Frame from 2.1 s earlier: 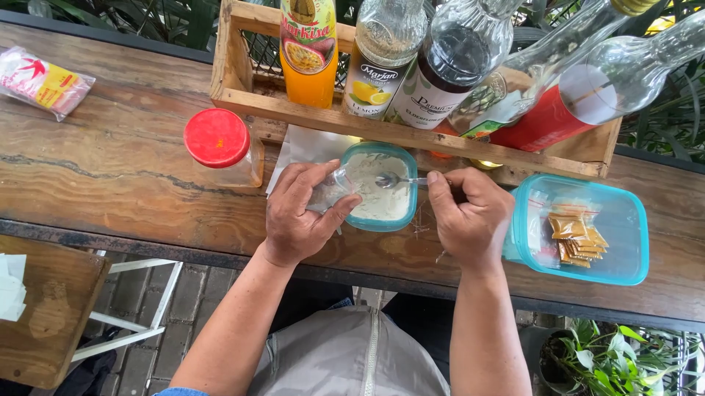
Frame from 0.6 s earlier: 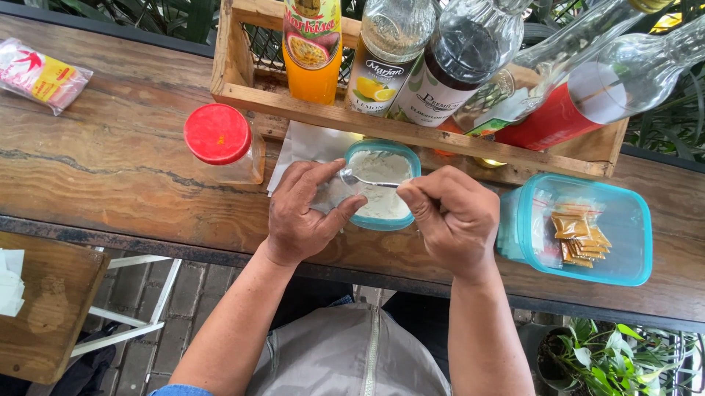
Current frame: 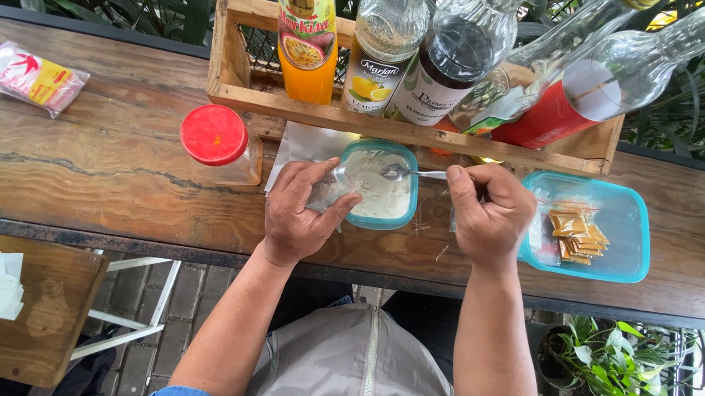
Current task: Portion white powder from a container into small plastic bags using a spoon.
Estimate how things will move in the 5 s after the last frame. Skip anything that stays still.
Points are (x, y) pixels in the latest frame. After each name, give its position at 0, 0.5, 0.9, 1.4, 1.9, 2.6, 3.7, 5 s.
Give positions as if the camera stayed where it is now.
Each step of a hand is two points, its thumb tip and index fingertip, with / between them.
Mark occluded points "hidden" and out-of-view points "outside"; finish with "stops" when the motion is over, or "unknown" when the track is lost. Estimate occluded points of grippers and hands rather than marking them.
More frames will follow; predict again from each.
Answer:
metal spoon: (421, 174) (404, 179) (403, 177) (413, 175) (411, 170) (375, 184) (401, 178) (413, 173)
right hand: (454, 165)/(455, 185) (420, 164)/(422, 185) (429, 163)/(430, 184) (446, 161)/(445, 175) (453, 150)/(450, 166) (402, 187)/(404, 191) (422, 165)/(421, 186) (458, 155)/(459, 171)

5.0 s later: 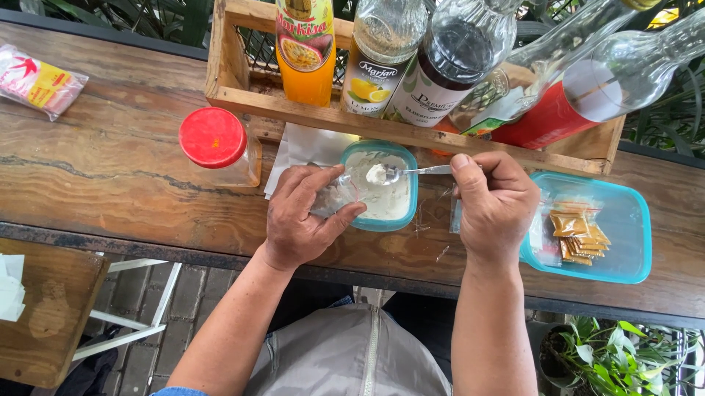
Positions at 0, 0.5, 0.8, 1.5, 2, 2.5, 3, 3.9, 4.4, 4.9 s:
metal spoon: (414, 172) (374, 184) (375, 187) (416, 175) (396, 183) (408, 185) hidden hidden hidden hidden
small zip bag of white powder: (334, 195) (333, 196) (333, 196) (335, 194) (302, 180) (353, 193) (384, 213) (402, 216) (396, 213) (402, 210)
left hand: (361, 202)/(339, 166) (360, 202)/(338, 165) (360, 201)/(336, 164) (359, 201)/(335, 163) (281, 175)/(317, 149) (324, 169)/(376, 191) (381, 197)/(414, 202) (404, 199)/(409, 202) (398, 182)/(406, 191) (394, 190)/(405, 192)
right hand: (459, 153)/(460, 169) (400, 178)/(401, 195) (403, 191)/(405, 197) (465, 174)/(458, 185) (423, 169)/(424, 189) (447, 164)/(455, 165) (410, 189)/(409, 185) (416, 192)/(417, 207) (412, 198)/(411, 201) (418, 196)/(418, 200)

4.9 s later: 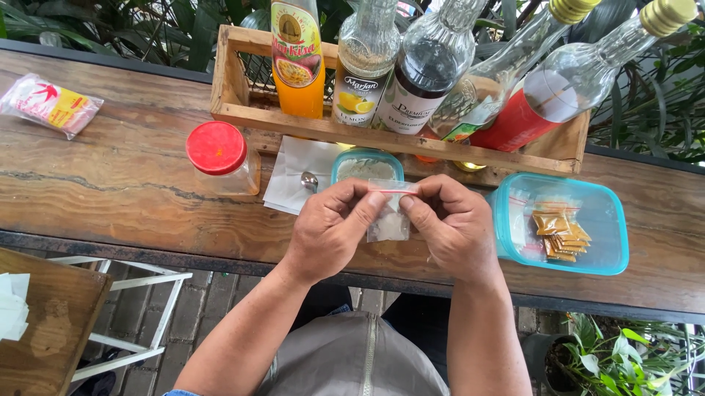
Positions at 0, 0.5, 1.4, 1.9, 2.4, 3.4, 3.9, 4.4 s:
left hand: (381, 194)/(391, 196) (389, 218)/(391, 185) (395, 228)/(390, 176) (401, 230)/(388, 168) (387, 220)/(384, 176) (380, 217)/(388, 177) (389, 228)/(385, 178) (397, 230)/(385, 172)
right hand: (404, 199)/(404, 204) (413, 188)/(415, 193) (407, 191)/(409, 197) stops

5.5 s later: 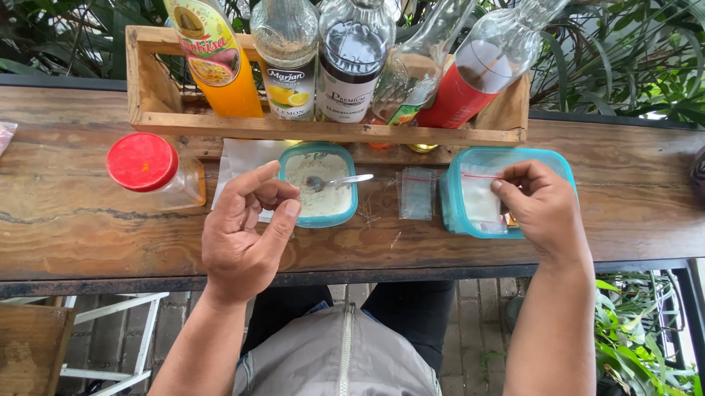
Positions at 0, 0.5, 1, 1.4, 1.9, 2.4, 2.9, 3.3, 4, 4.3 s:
empty clear zip bag: hidden hidden hidden hidden hidden (496, 189) (514, 177) (521, 179) (412, 191) (407, 192)
left hand: (293, 206)/(275, 168) (281, 207)/(263, 172) (279, 207)/(263, 175) (277, 208)/(263, 178) (272, 209)/(260, 180) (272, 210)/(261, 184) (272, 211)/(262, 184) (273, 213)/(264, 186) (274, 223)/(263, 194) (271, 222)/(261, 195)
right hand: (494, 182)/(498, 181) (499, 182)/(497, 181) (483, 210)/(486, 185) (490, 199)/(485, 187) (496, 188)/(495, 184) (510, 176)/(510, 177) (541, 175)/(546, 181) (540, 175)/(551, 171) (427, 193)/(427, 191) (432, 192)/(425, 188)

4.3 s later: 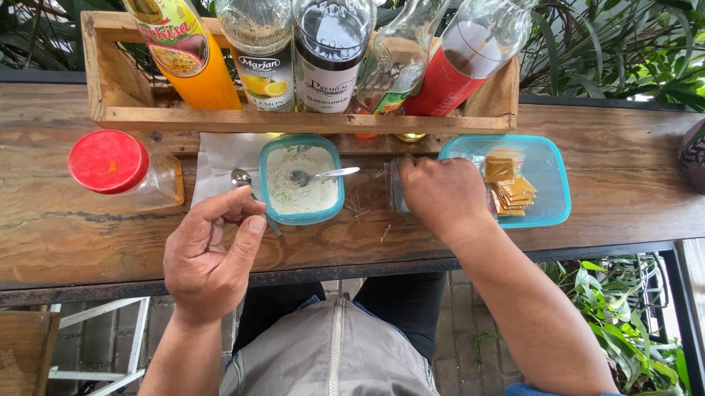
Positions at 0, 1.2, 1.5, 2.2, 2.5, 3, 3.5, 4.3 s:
empty clear zip bag: (398, 185) (417, 185) stops
empty clear zip bag: hidden hidden (493, 164) (502, 169) (433, 203) (424, 206) (402, 221) (399, 226)
small zip bag of orange powder: (500, 166) (500, 166) (500, 166) (500, 166) (500, 166) (500, 166) (485, 158) (501, 176)
left hand: (258, 221)/(245, 193) (261, 222)/(251, 195) (259, 223)/(249, 196) (372, 250)/(375, 231) (432, 234)/(420, 211) (399, 210)/(407, 204) (377, 212)/(389, 203) (378, 217)/(390, 208)
right hand: (424, 182)/(417, 179) (481, 184)/(471, 182) (512, 162)/(506, 164) (522, 166)/(520, 166) (457, 203)/(449, 199) (453, 206)/(456, 188) (483, 173)/(500, 170) (509, 167)/(509, 164)

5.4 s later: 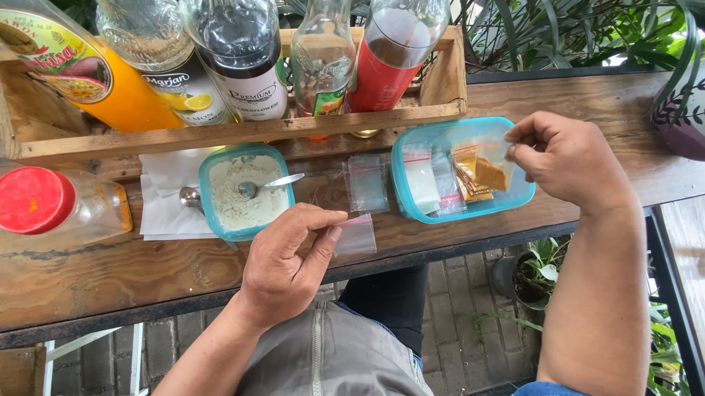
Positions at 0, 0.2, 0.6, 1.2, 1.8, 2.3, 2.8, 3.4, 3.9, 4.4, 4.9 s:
empty clear zip bag: (354, 235) (356, 238) (362, 237) (369, 237) (367, 235) (366, 233) (364, 232) (362, 230) (361, 232) (362, 235) (376, 238)
bunch of empty zip bags: (447, 189) (447, 189) (447, 189) (447, 189) (447, 189) (447, 189) (445, 193) (469, 149) (511, 164) (490, 191) (474, 179)
left hand: (334, 232)/(342, 219) (338, 234)/(346, 221) (345, 231)/(355, 221) (352, 237)/(357, 225) (352, 236)/(355, 226) (351, 235)/(359, 228) (349, 230)/(357, 225) (347, 229)/(356, 222) (347, 234)/(353, 222) (349, 237)/(354, 226) (364, 231)/(364, 214)
right hand: (513, 152)/(509, 146) (513, 157)/(503, 159) (496, 166)/(490, 171) (464, 170)/(476, 176) (445, 190)/(440, 172) (439, 197)/(436, 172) (441, 191)/(440, 183) (481, 156)/(479, 150) (515, 177)/(537, 177) (500, 224)/(511, 228) (492, 187)/(510, 195)

